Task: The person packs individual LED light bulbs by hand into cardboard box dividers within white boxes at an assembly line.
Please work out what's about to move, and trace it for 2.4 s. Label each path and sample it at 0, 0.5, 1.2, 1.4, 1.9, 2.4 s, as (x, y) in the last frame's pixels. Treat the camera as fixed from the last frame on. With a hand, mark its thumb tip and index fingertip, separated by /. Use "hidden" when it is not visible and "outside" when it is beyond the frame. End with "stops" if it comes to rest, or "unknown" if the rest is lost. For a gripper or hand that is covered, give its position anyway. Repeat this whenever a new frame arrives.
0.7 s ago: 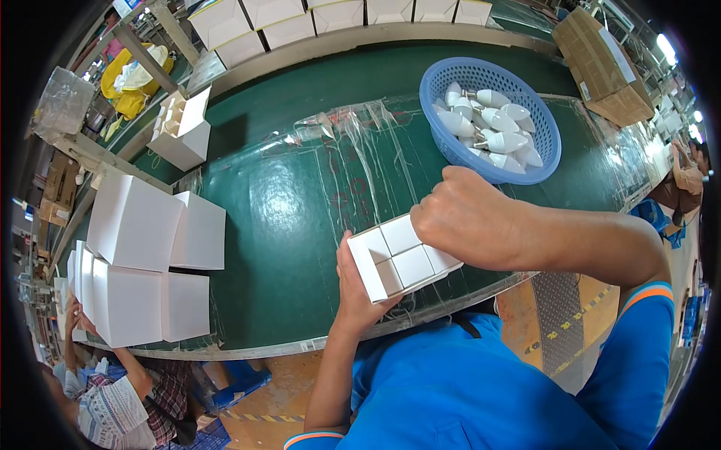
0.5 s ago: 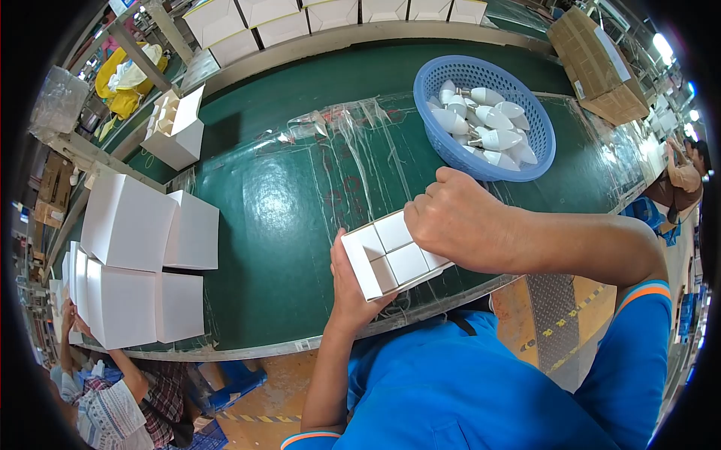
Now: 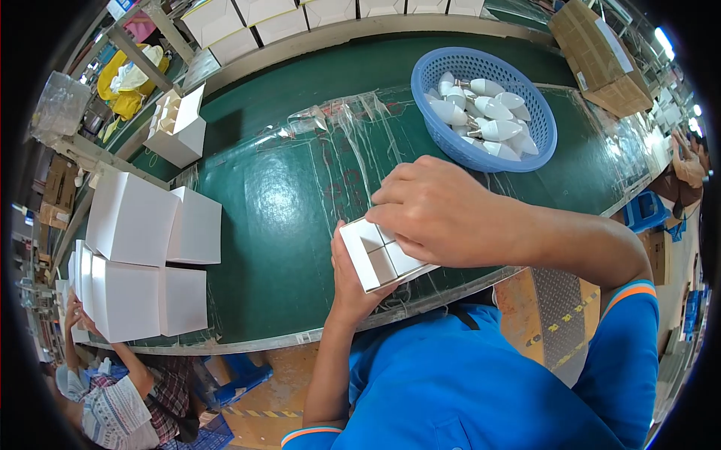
white cardboard box with dividers: (389, 250) (390, 249) (393, 252) (396, 247) (396, 244) (404, 239)
right hand: (400, 231)/(388, 222) (401, 230)/(396, 222) (400, 236)/(401, 229) (401, 239)/(400, 231) (405, 238)/(401, 228) (423, 190)/(392, 174)

